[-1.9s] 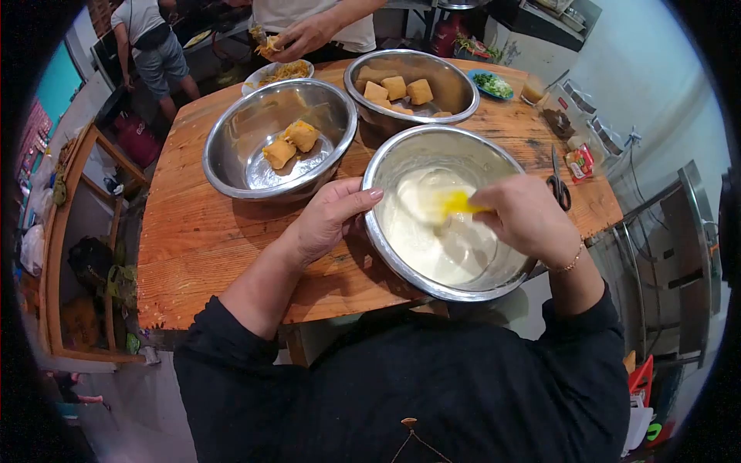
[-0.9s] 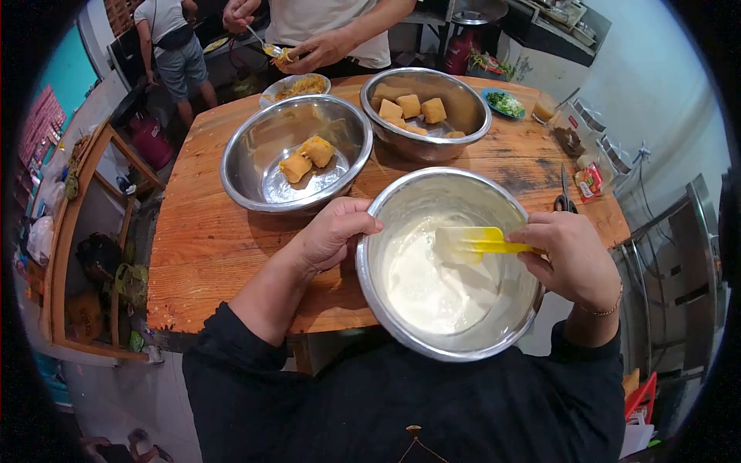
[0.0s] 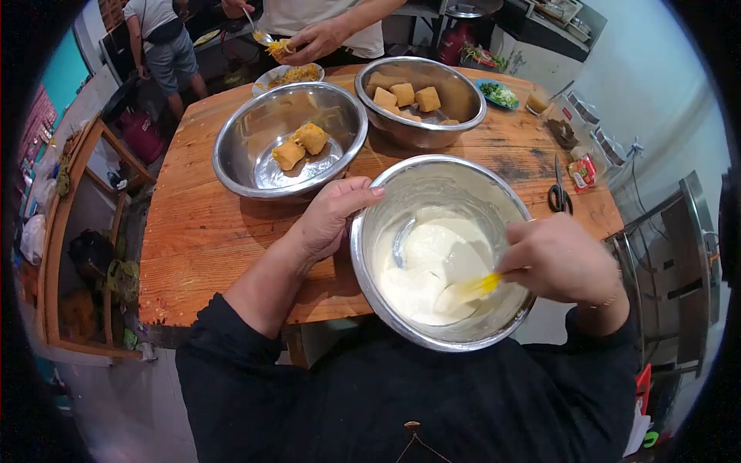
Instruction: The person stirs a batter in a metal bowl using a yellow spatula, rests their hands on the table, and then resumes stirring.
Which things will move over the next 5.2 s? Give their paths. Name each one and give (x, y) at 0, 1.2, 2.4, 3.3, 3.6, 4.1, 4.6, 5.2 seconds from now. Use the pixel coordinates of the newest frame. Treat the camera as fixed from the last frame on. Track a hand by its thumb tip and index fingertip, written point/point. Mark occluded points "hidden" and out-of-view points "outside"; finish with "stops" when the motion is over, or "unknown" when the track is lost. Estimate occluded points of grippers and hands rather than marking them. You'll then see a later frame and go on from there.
metal bowl of white batter: (443, 251) (449, 249) (449, 240) (449, 240) (450, 240) (450, 240) (450, 240) (456, 232)
yellow spatula: (487, 284) (499, 201) (479, 270) (466, 268) (466, 215) (456, 223) (438, 175) (498, 233)
right hand: (517, 272)/(513, 270) (522, 198)/(527, 197) (517, 264)/(508, 262) (496, 268)/(491, 265) (491, 217)/(488, 213) (483, 219)/(475, 218) (438, 211)/(446, 211) (526, 216)/(530, 220)

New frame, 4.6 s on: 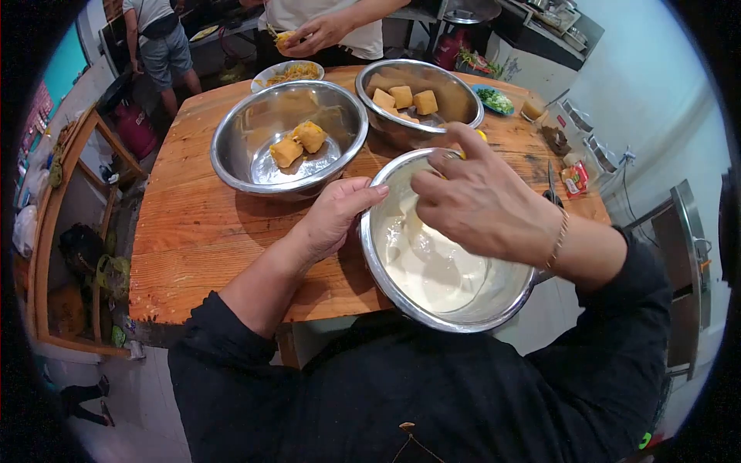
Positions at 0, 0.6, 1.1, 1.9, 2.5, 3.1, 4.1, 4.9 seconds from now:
yellow spatula: (440, 176) (495, 234) (509, 258) (448, 236) (474, 265) (499, 243) (496, 212) (496, 249)
left hand: (384, 186)/(396, 195) (389, 186)/(396, 200) (388, 190)/(389, 209) (387, 189)/(389, 206) (384, 196)/(395, 201) (384, 198)/(397, 202) (384, 198)/(400, 200) (388, 193)/(396, 206)
right hand: (439, 211)/(446, 211) (523, 217)/(527, 222) (523, 248)/(527, 243) (475, 243)/(474, 243) (493, 249)/(479, 251) (514, 230)/(514, 233) (507, 210)/(507, 211) (512, 238)/(510, 240)

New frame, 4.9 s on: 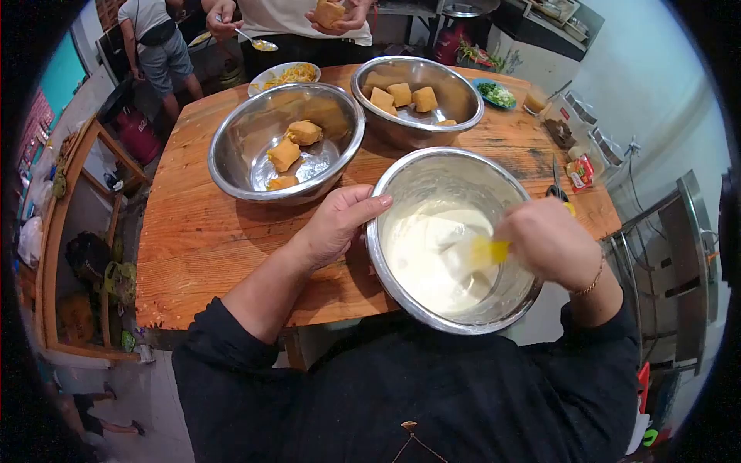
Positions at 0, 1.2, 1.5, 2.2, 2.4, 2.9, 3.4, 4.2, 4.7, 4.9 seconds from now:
metal bowl of white batter: (455, 241) (456, 241) (455, 220) (457, 221) (455, 220) (456, 225) (457, 220) (460, 221) (449, 228) (452, 237)
yellow spatula: (498, 250) (428, 163) (504, 213) (499, 216) (510, 254) (474, 283) (446, 270) (436, 233) (481, 191) (422, 187)
left hand: (385, 195)/(394, 208) (383, 194)/(393, 208) (384, 194)/(394, 205) (376, 195)/(395, 197) (380, 192)/(394, 199) (378, 189)/(394, 197) (379, 191)/(399, 195) (378, 190)/(391, 210) (367, 181)/(384, 193) (374, 182)/(392, 194)
right hand: (515, 238)/(513, 240) (430, 194)/(436, 187) (519, 196)/(525, 200) (516, 210)/(512, 208) (534, 252)/(533, 246) (506, 280)/(510, 275) (475, 274)/(481, 267) (455, 248)/(462, 243) (501, 184)/(503, 184) (424, 197)/(433, 188)

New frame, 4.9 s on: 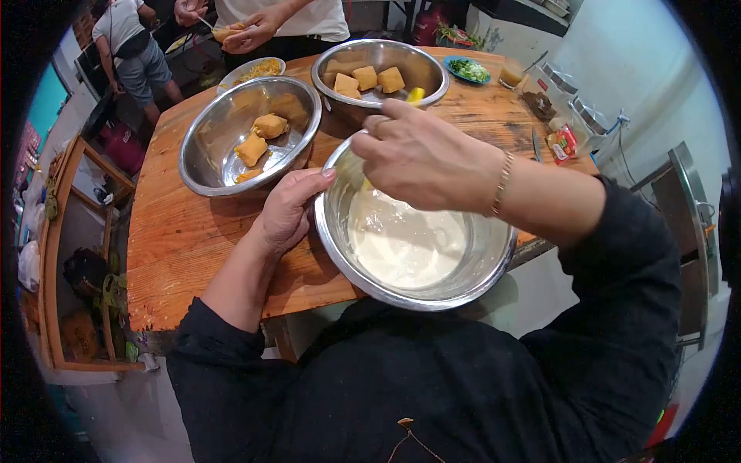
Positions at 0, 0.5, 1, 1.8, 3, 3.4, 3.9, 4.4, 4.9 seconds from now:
yellow spatula: (376, 168) (459, 221) (410, 241) (422, 178) (432, 158) (432, 158) (422, 197) (392, 142) (447, 178)
right hand: (378, 177)/(388, 168) (476, 203)/(479, 208) (446, 248)/(445, 247) (448, 184)/(446, 185) (441, 149)/(448, 153) (443, 148)/(447, 151) (432, 172)/(435, 175) (394, 160)/(410, 158) (459, 157)/(457, 159)

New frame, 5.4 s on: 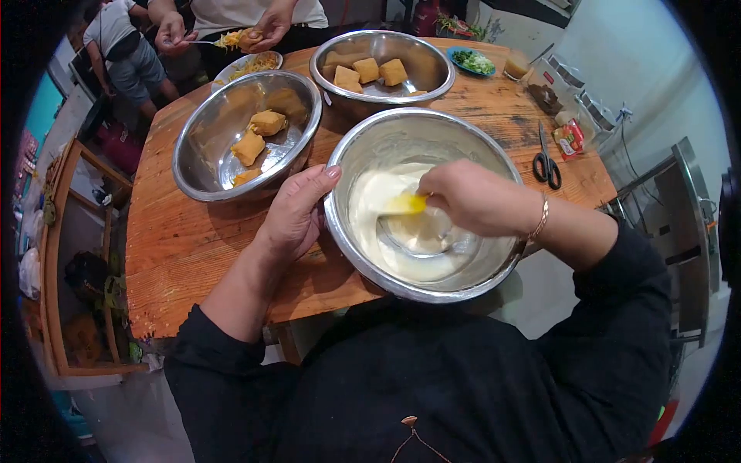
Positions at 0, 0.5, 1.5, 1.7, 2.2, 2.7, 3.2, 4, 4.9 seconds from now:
yellow spatula: (415, 204) (442, 221) (451, 156) (442, 219) (465, 213) (465, 167) (439, 154) (415, 174) (457, 149)
left hand: (331, 167)/(356, 169) (329, 168)/(356, 171) (331, 169)/(360, 172) (331, 170)/(358, 173) (332, 170)/(358, 173) (331, 171)/(357, 175) (333, 172)/(360, 175) (331, 173)/(360, 180) (339, 178)/(362, 183)
right hand: (431, 204)/(430, 200) (459, 207)/(452, 209) (461, 154)/(461, 156) (461, 206)/(450, 206) (466, 194)/(471, 196) (466, 154)/(466, 158) (451, 154)/(449, 157) (435, 172)/(442, 172) (479, 153)/(482, 149)

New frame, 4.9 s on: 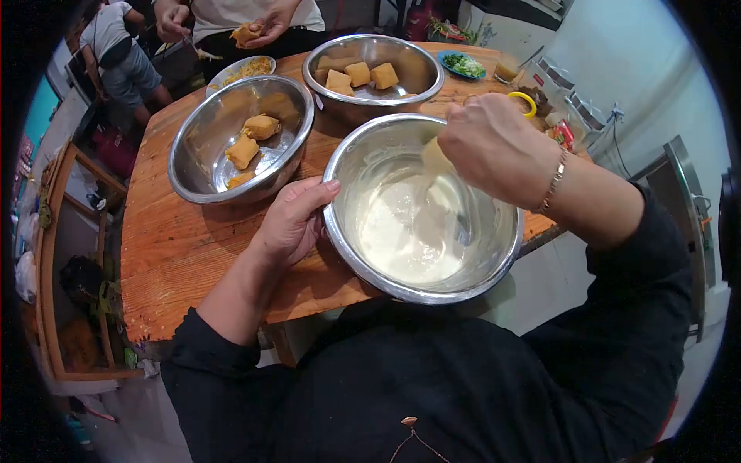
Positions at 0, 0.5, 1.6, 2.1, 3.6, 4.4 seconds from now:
metal bowl of white batter: (423, 208) (420, 208) (419, 208) (421, 208) (433, 224) (426, 218)
yellow spatula: (446, 150) (411, 213) (480, 194) (491, 182) (438, 152) (465, 250)
left hand: (332, 180)/(353, 185) (332, 179)/(355, 188) (329, 185)/(352, 192) (330, 186)/(353, 188) (339, 194)/(360, 203) (340, 192)/(357, 204)
right hand: (468, 154)/(471, 150) (425, 217)/(420, 207) (525, 213)/(510, 188) (522, 207)/(512, 182) (469, 157)/(471, 152) (477, 241)/(468, 236)

